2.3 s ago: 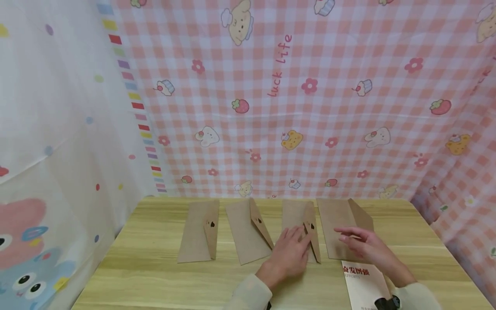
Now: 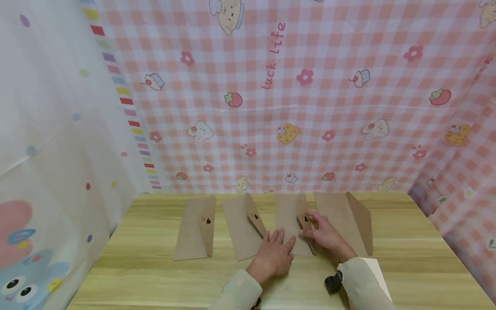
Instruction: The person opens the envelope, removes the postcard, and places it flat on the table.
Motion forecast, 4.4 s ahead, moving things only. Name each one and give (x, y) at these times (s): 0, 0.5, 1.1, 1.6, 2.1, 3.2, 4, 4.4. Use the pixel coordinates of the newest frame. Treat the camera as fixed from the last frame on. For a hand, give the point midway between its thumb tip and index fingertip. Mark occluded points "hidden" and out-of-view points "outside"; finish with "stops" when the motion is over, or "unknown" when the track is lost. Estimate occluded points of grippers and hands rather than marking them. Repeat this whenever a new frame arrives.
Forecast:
right hand: (299, 219) (299, 219) (299, 219) (300, 219) (303, 216) (311, 215) stops

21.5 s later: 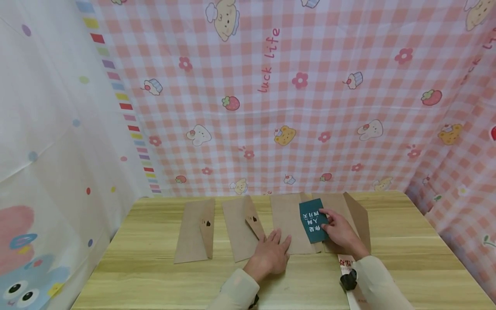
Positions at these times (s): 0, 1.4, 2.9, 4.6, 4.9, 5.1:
teal postcard with white characters: (314, 221) (316, 222) (324, 220) (325, 229) (325, 235) (325, 238)
right hand: (316, 214) (320, 214) (327, 210) (327, 217) (327, 221) (326, 225)

